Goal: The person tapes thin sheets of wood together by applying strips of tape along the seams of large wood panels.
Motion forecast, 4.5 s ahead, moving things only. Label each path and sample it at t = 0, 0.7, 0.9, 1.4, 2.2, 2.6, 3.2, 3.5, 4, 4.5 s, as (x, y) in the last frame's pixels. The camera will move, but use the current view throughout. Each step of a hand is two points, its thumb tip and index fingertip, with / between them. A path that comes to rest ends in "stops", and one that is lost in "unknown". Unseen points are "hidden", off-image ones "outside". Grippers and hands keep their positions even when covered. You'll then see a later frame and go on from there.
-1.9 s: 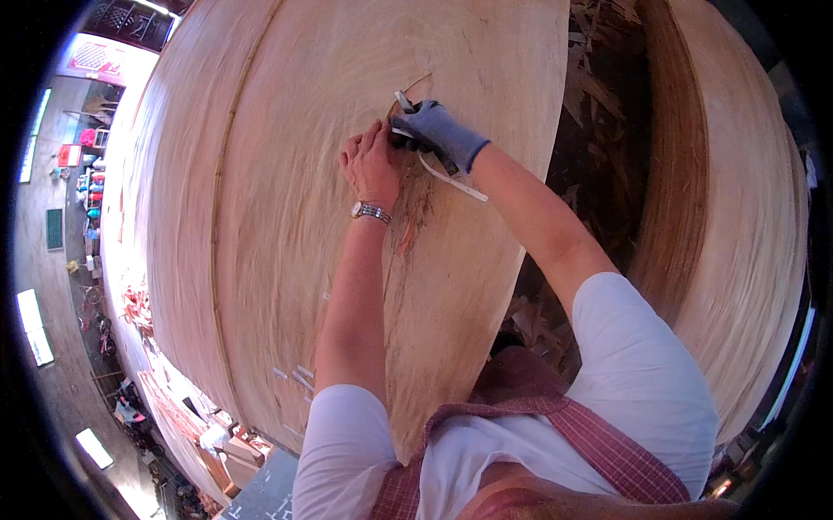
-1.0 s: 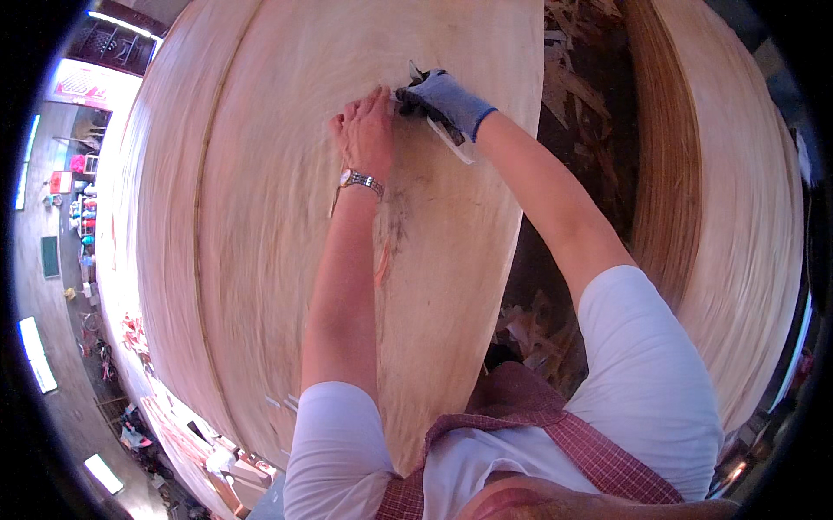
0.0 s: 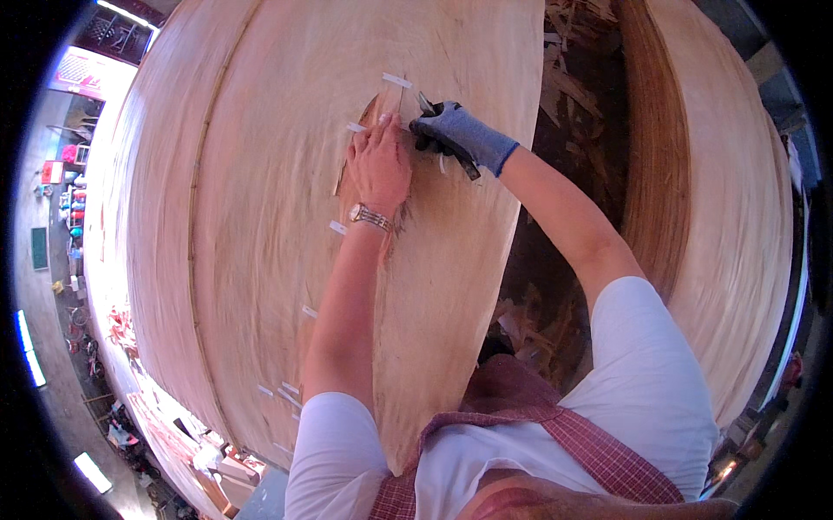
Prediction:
patched wood veneer sheet: (263, 195) (263, 195) (263, 195) (263, 195) (263, 195) (263, 195) (263, 195) (229, 269) (286, 278) (349, 264)
long bamboo stick: (195, 182) (195, 182) (195, 182) (195, 182) (195, 182) (195, 182) (195, 182) (244, 295) (289, 340) (342, 426)
small utility knife: (445, 134) (422, 118) (422, 119) (449, 210) (340, 329) (324, 337) (260, 432) (252, 423) hidden hidden
white tape strip: (441, 161) (373, 103) hidden hidden hidden hidden hidden hidden hidden hidden
left hand: (398, 144)/(398, 115) (356, 127)/(343, 101) (384, 127)/(378, 101) (245, 292)/(226, 279) (283, 422)/(262, 414) (289, 419)/(269, 409) (202, 393)/(186, 382) (186, 361)/(169, 353) (223, 393)/(217, 378) (386, 444)/(383, 428)
right hand: (409, 124)/(419, 137) (388, 107)/(391, 109) (385, 107)/(390, 99) (409, 203)/(412, 205) (321, 336)/(341, 308) (300, 348)/(320, 321) (253, 432)/(259, 427) (244, 426)/(257, 423) (305, 468)/(310, 465) (328, 487)/(341, 483)

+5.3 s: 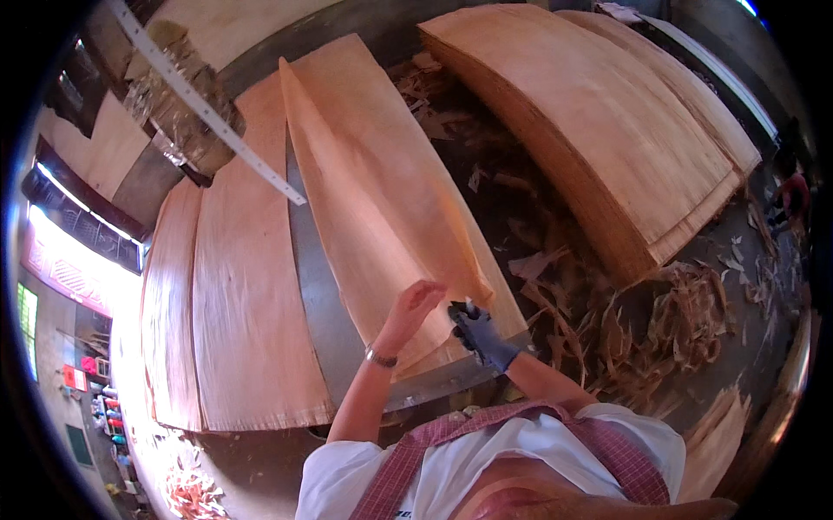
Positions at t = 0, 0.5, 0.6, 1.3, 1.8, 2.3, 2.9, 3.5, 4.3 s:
patched wood veneer sheet: (380, 188) (487, 159) (518, 149) (596, 110) (611, 107) (612, 116) (609, 132) (616, 163) (631, 187)
small utility knife: (469, 316) (663, 228) (690, 213) (738, 145) (734, 139) (730, 154) hidden hidden hidden
left hand: (438, 294)/(445, 286) (550, 326)/(558, 331) (548, 318)/(560, 321) (571, 223)/(570, 222) (635, 200)/(637, 204) (639, 203)/(631, 201) (642, 218)/(634, 217) (638, 239)/(638, 244) (629, 240)/(629, 244)
right hand: (454, 308)/(450, 308) (653, 221)/(646, 228) (683, 203)/(676, 207) (731, 139)/(728, 140) (731, 134)/(728, 135) (727, 149)/(724, 150) (718, 170)/(717, 165) (718, 174)/(716, 171) (719, 182)/(716, 177)

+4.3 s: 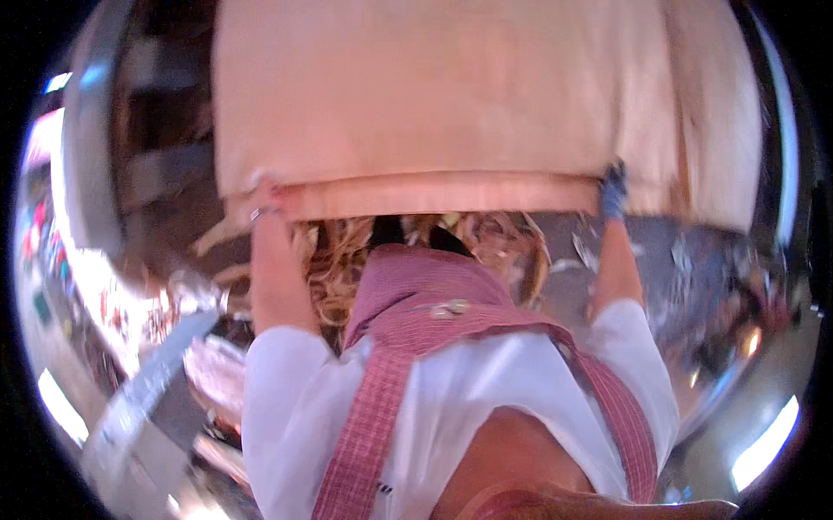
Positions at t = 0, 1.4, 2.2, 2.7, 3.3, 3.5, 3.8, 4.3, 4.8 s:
patched wood veneer sheet: (442, 65) (453, 29) outside stops
long bamboo stick: hidden hidden (643, 213) (582, 7) (574, 1) (579, 6) (578, 3) outside outside
left hand: (259, 176)/(263, 179) (424, 180)/(422, 140) (450, 164)/(448, 124) (476, 108)/(482, 80) outside outside outside outside (292, 312)/(290, 320)
right hand: (602, 168)/(608, 156) (594, 153)/(602, 149) (623, 265)/(623, 271) (579, 122)/(581, 135) (568, 130)/(571, 141) (569, 134)/(571, 145) (570, 131)/(572, 143) (569, 130)/(573, 141) (566, 104)/(567, 119)

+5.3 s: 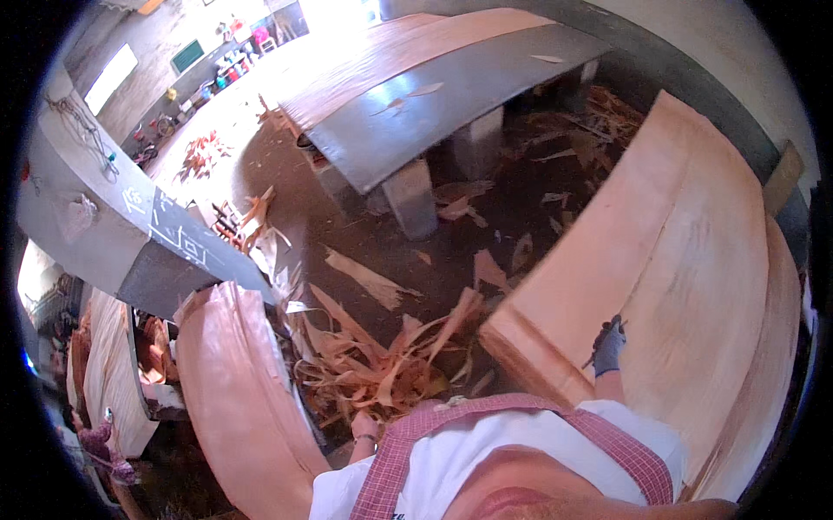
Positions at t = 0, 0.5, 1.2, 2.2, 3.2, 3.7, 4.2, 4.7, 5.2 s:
wood veneer sheet with a hole: (391, 58) (391, 58) (391, 58) (334, 68) (309, 61) (304, 63) (317, 58) (326, 65) (384, 71)
long bamboo stick: (657, 240) (490, 93) (321, 88) (325, 65) hidden hidden hidden hidden hidden
small utility knife: hidden hidden hidden (327, 102) (290, 97) (271, 64) (302, 82) hidden hidden
left hand: (369, 413)/(366, 416) (275, 293)/(279, 293) (289, 132)/(293, 139) (291, 98)/(286, 104) (289, 95)/(286, 97) (286, 102)/(290, 96) (278, 79)/(280, 75) (275, 113)/(282, 107) (326, 120)/(334, 116)
right hand: (621, 314)/(607, 325) (469, 195)/(463, 205) (318, 126)/(331, 125) (324, 100)/(333, 99) (293, 91)/(296, 95) (276, 57)/(281, 59) (312, 72)/(310, 78) (328, 163)/(327, 174) (398, 155)/(403, 173)

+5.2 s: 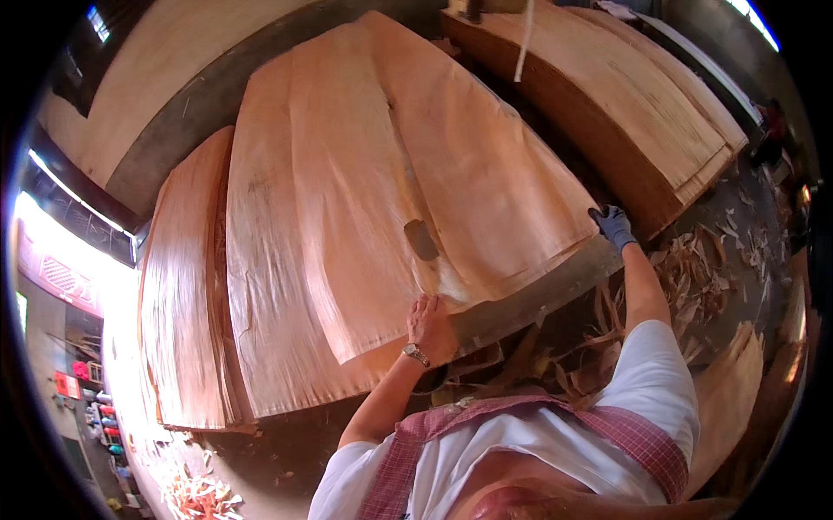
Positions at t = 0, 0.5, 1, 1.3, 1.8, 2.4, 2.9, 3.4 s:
wood veneer sheet with a hole: (410, 175) (485, 155) (498, 151) (494, 151) (492, 146) (495, 152) (481, 166) (465, 181)
long bamboo stick: hidden (615, 251) (631, 235) (629, 241) (626, 250) (622, 260) (600, 280) (562, 194)
left hand: (433, 322)/(434, 303) (510, 315)/(491, 287) (518, 303)/(490, 273) (519, 305)/(486, 276) (517, 303)/(486, 273) (515, 306)/(484, 274) (513, 308)/(482, 277) (531, 300)/(507, 270)
right hand: (580, 213)/(592, 220) (618, 262)/(623, 258) (629, 239)/(633, 242) (616, 253)/(619, 254) (619, 259)/(624, 257) (629, 273)/(632, 275) (606, 294)/(608, 293) (622, 305)/(624, 312)

